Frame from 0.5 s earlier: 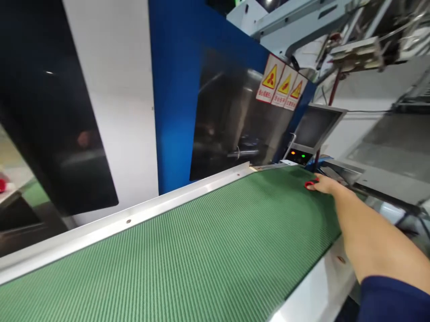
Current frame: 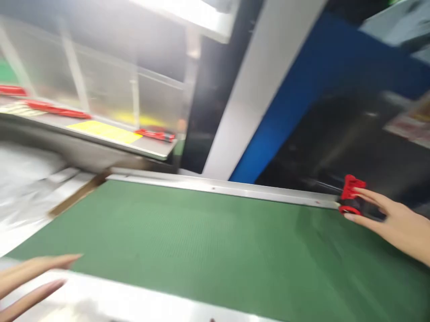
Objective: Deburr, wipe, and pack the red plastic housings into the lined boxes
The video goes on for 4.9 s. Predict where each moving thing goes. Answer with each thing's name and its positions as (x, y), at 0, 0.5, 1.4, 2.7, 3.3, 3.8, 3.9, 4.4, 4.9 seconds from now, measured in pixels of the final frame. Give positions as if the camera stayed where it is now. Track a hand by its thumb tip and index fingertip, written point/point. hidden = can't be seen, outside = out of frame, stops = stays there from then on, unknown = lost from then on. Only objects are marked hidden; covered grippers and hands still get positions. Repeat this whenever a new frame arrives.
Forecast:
white wiping sponge: hidden outside (62, 221) outside outside outside outside outside outside

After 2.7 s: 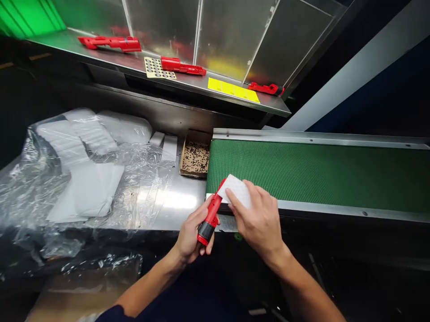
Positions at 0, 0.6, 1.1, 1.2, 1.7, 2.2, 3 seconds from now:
red plastic housing with black grip: (212, 215) (209, 213) (210, 220) (211, 217) (213, 217) (213, 223) (216, 225)
white wiping sponge: (234, 192) (219, 212) (230, 205) (233, 201) (248, 199) (260, 201) (247, 219)
left hand: (209, 208)/(214, 196) (205, 206)/(215, 199) (208, 210)/(217, 199) (209, 210)/(216, 199) (210, 214)/(216, 199) (206, 220)/(217, 200) (213, 223)/(217, 202)
right hand: (235, 209)/(226, 193) (224, 226)/(213, 212) (231, 220)/(221, 206) (233, 218)/(223, 203) (246, 212)/(242, 193) (261, 216)/(254, 198) (252, 230)/(235, 218)

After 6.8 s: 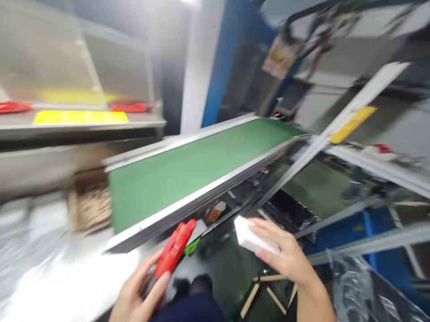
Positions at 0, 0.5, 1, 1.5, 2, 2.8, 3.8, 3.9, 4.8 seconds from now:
red plastic housing with black grip: (171, 255) outside outside hidden outside outside outside outside outside
white wiping sponge: (253, 235) (110, 260) (53, 261) (53, 306) (62, 290) stops
left hand: (167, 268)/(167, 253) outside/(77, 313) outside unknown
right hand: (255, 249)/(246, 231) (105, 289)/(81, 277) (55, 274)/(36, 260) outside/(57, 292) outside outside outside outside outside

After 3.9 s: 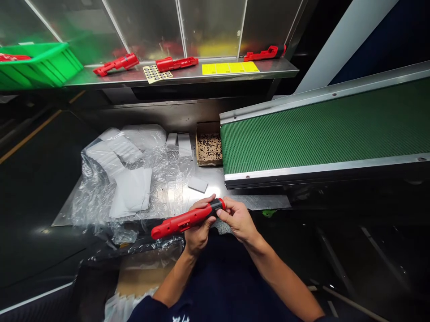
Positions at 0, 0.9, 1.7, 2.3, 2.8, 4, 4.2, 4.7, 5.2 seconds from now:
red plastic housing with black grip: (188, 219) (188, 211) (190, 221) (183, 209) (187, 217) (205, 225) (205, 239) (209, 234) (214, 224)
small thin deburring blade: (224, 207) (221, 211) (226, 206) (218, 202) (220, 200) (230, 203) (224, 214) (226, 214) (228, 213)
left hand: (214, 218)/(207, 205) (208, 213)/(201, 199) (215, 216)/(210, 203) (206, 206)/(197, 197) (215, 212)/(209, 200) (199, 212)/(222, 207) (214, 229)/(228, 221) (225, 236)/(225, 218) (227, 233)/(224, 211)
right hand: (215, 210)/(222, 218) (213, 219)/(210, 213) (216, 212)/(220, 216) (215, 205)/(214, 204) (217, 198)/(217, 211) (226, 203)/(225, 215) (221, 217)/(224, 225) (224, 222)/(239, 226) (227, 220)/(237, 224)

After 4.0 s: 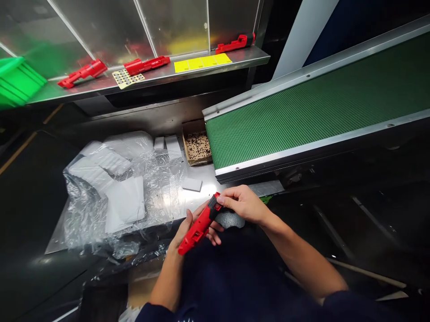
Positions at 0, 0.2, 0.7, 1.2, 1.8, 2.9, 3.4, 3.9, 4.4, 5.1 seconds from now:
red plastic housing with black grip: (200, 224) (201, 238) (205, 232) (210, 222) (205, 229) (217, 232) (212, 226) (200, 218) (214, 223) (256, 269)
small thin deburring blade: (220, 198) (216, 209) (218, 209) (221, 209) (234, 195) (218, 195) (227, 194) hidden hidden hidden
green air blow gun: (265, 199) (265, 199) (265, 199) (265, 199) (265, 199) (265, 199) (265, 199) (265, 199) (266, 204) (321, 242)
left hand: (191, 212)/(216, 203) (208, 226)/(222, 216) (220, 231)/(220, 213) (222, 228)/(219, 207) (217, 218)/(215, 210) (213, 208)/(226, 231) (211, 204)/(224, 217) (192, 201)/(204, 207) (197, 210)/(203, 209) (236, 251)/(250, 253)
right hand: (216, 199)/(217, 211) (213, 213)/(218, 221) (217, 218)/(232, 218) (221, 215)/(231, 217) (233, 192)/(232, 201) (217, 203)/(212, 196) (230, 202)/(224, 189) (261, 215)/(261, 207) (267, 206)/(270, 206) (311, 242)/(312, 242)

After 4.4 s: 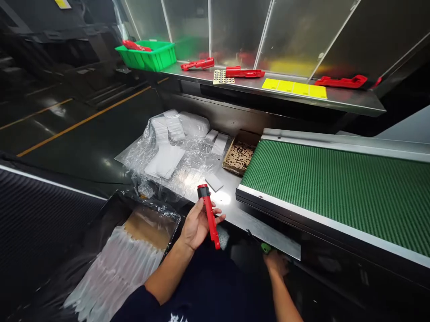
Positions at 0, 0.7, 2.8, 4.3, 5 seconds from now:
red plastic housing with black grip: (210, 216) (216, 281) (209, 273) (215, 221) (208, 222)
green air blow gun: (266, 248) outside (291, 284) (268, 249) (268, 249)
left hand: (205, 198)/(209, 200) (211, 252)/(220, 266) (212, 257)/(215, 271) (156, 165)/(154, 167) (149, 159)/(152, 158)
right hand: (266, 251)/(270, 254) outside (282, 282)/(276, 265) (203, 228)/(205, 228) (199, 225)/(201, 227)

